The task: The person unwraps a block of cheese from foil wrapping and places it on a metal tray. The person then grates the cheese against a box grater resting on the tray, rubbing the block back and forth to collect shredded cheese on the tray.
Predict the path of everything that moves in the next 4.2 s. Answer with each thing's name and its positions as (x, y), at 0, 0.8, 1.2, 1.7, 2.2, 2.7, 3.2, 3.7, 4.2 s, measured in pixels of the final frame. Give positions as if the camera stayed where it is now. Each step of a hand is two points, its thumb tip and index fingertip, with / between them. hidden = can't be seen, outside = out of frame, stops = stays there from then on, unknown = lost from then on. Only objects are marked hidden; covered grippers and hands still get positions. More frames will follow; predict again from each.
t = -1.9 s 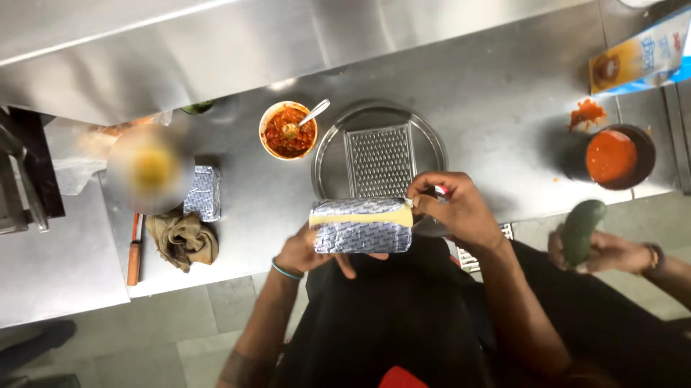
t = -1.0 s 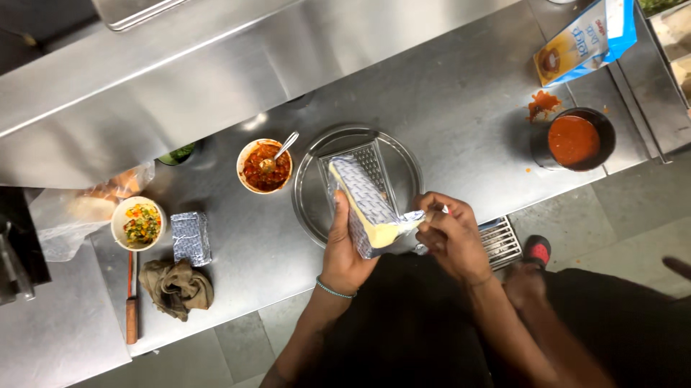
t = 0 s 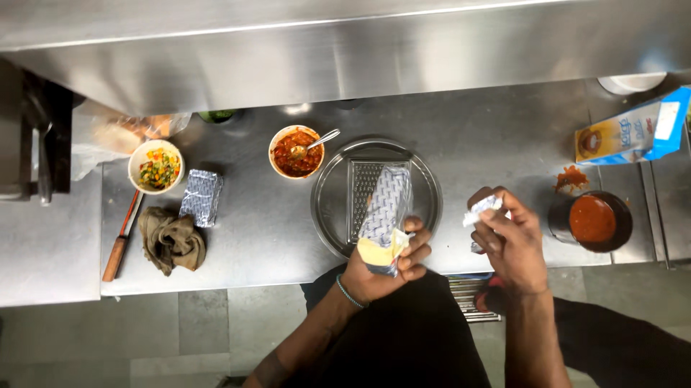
yellow cheese block: (384, 218) (339, 202) (349, 203) (347, 196) (383, 208) (383, 202) (401, 211) (402, 228) (395, 193)
silver foil wrapper: (387, 207) (340, 195) (363, 201) (399, 205) (441, 216) (457, 214) (454, 219) (513, 217) (463, 252)
left hand: (380, 209)/(409, 232) (321, 199)/(355, 183) (349, 201)/(375, 190) (340, 211)/(348, 160) (384, 209)/(389, 168) (370, 198)/(371, 159) (377, 192)/(412, 174) (382, 210)/(422, 196) (396, 175)/(412, 170)
right hand: (483, 213)/(482, 211) (371, 216)/(368, 214) (389, 242)/(390, 237) (422, 212)/(420, 214) (441, 209)/(433, 219) (475, 211)/(466, 216) (468, 209)/(461, 214) (541, 202)/(532, 198) (431, 242)/(431, 226)

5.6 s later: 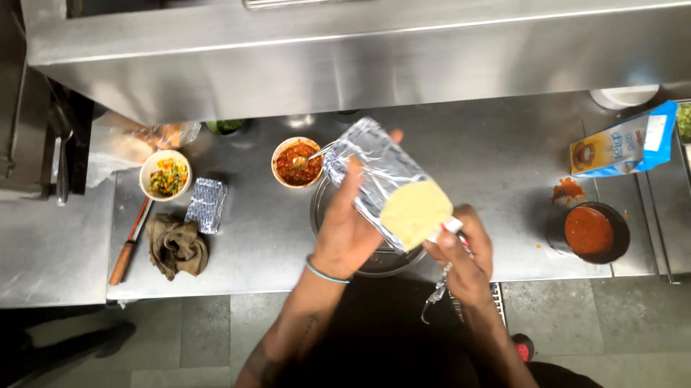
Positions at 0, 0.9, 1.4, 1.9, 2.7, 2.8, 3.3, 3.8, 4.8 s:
yellow cheese block: (387, 185) (366, 237) (349, 265) (339, 265) (344, 263) (344, 263) (341, 263) (344, 274) (323, 203)
silver foil wrapper: (447, 259) (398, 228) (450, 175) (463, 209) (391, 243) (392, 244) (384, 243) (389, 228) (376, 216)
left hand: (350, 160)/(384, 135) (356, 194)/(395, 204) (340, 228)/(391, 242) (319, 217)/(367, 219) (327, 199)/(381, 244) (327, 199)/(381, 245) (328, 200)/(379, 249) (348, 223)/(375, 275) (324, 214)/(333, 197)
right hand: (442, 232)/(440, 228) (414, 220)/(412, 224) (497, 146)/(495, 150) (473, 171)/(473, 163) (368, 233)/(363, 228) (369, 234)/(365, 229) (364, 230)/(365, 229) (380, 234)/(375, 233) (367, 191)/(369, 199)

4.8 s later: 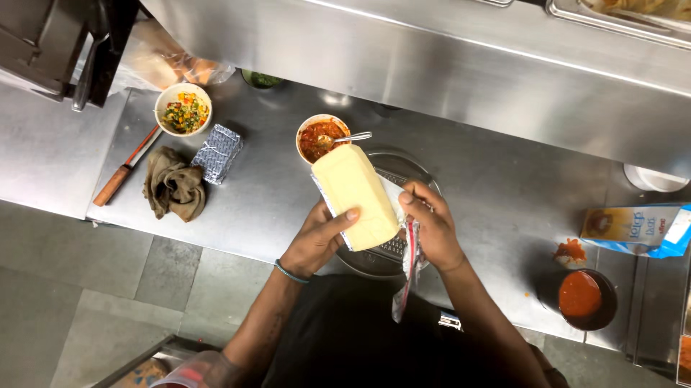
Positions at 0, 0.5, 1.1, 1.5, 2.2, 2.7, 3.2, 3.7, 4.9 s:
yellow cheese block: (354, 197) (347, 190) (360, 188) (335, 171) (347, 175) (358, 195) (349, 203) (368, 223) (365, 267)
silver foil wrapper: (406, 228) (398, 206) (372, 204) (381, 179) (413, 169) (442, 193) (452, 232) (416, 243) (424, 282)
left hand: (354, 211)/(364, 193) (340, 210)/(353, 181) (357, 185)/(373, 170) (333, 159)/(345, 140) (319, 145)/(348, 145) (304, 164)/(354, 158) (322, 181)/(347, 170) (373, 213)/(370, 205) (365, 233)/(392, 246)
right hand: (405, 199)/(404, 208) (403, 193)/(384, 190) (375, 198)/(369, 204) (401, 183)/(394, 193) (455, 176)/(459, 167) (495, 187)/(482, 175) (463, 209)/(471, 179) (388, 224)/(391, 217) (413, 264)/(413, 268)

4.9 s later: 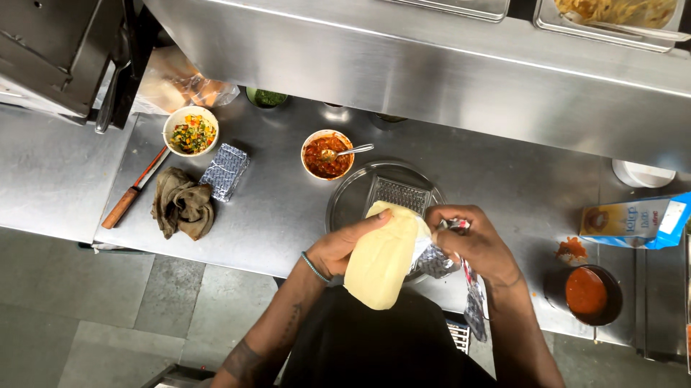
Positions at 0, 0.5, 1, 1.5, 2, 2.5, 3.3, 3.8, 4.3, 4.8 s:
yellow cheese block: (382, 255) (352, 238) (344, 215) (351, 218) (383, 238) stops
silver foil wrapper: (445, 253) (470, 232) (468, 285) (470, 357) outside outside outside hidden hidden hidden
left hand: (385, 215)/(410, 228) (344, 194)/(371, 204) (361, 198)/(342, 197) (359, 223)/(345, 209) (311, 344)/(353, 367) outside outside outside outside/(447, 379) (266, 228)/(237, 202)
right hand: (434, 238)/(434, 242) (485, 219)/(464, 209) (482, 271)/(469, 266) (489, 354)/(472, 335) outside outside outside unknown

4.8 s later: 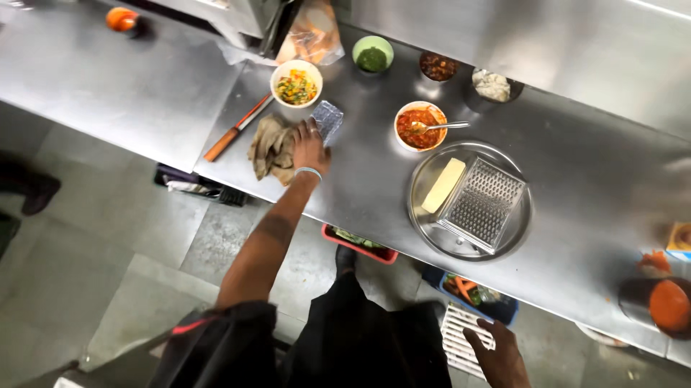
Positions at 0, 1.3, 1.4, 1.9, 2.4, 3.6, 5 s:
foil-wrapped cheese block: (326, 122) (446, 236) (452, 240) (450, 237) (443, 237) (440, 238) (502, 237)
left hand: (331, 147)/(310, 115) (456, 210)/(466, 185) (464, 209)/(473, 192) (469, 200)/(471, 190) (461, 200)/(467, 189) (439, 201)/(439, 191) (528, 181)/(519, 178)
right hand: (467, 331)/(481, 320) (437, 226)/(463, 212) (437, 230)/(468, 215) (437, 233)/(472, 215) (433, 230)/(469, 213) (428, 233)/(464, 216) (502, 232)/(521, 203)

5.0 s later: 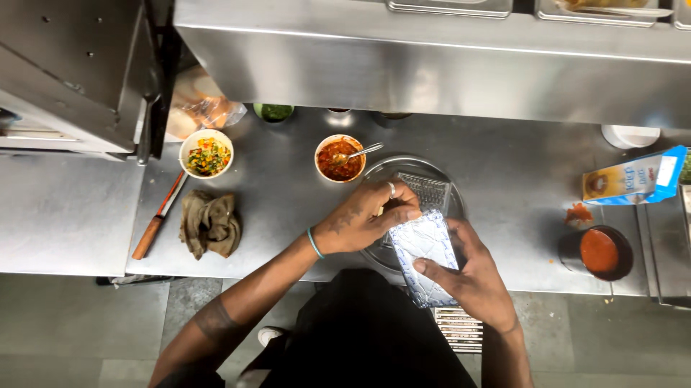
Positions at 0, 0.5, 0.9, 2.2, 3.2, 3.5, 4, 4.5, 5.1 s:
foil-wrapped cheese block: (426, 259) (447, 272) (433, 309) (583, 367) (506, 296) (565, 322) outside outside outside
foil strip with red tear tape: hidden (446, 222) (431, 257) (637, 382) outside (639, 336) (656, 360) outside outside
left hand: (418, 215)/(413, 211) (447, 213)/(446, 222) (443, 244)/(439, 255) outside/(569, 332) (485, 276)/(517, 263) (590, 367)/(558, 281) outside/(654, 352) outside outside
right hand: (417, 264)/(429, 226) (439, 280)/(457, 240) (425, 321)/(443, 277) (638, 384)/outside (687, 376)/(682, 387) (640, 342)/(614, 330) (662, 365)/(660, 371) outside outside

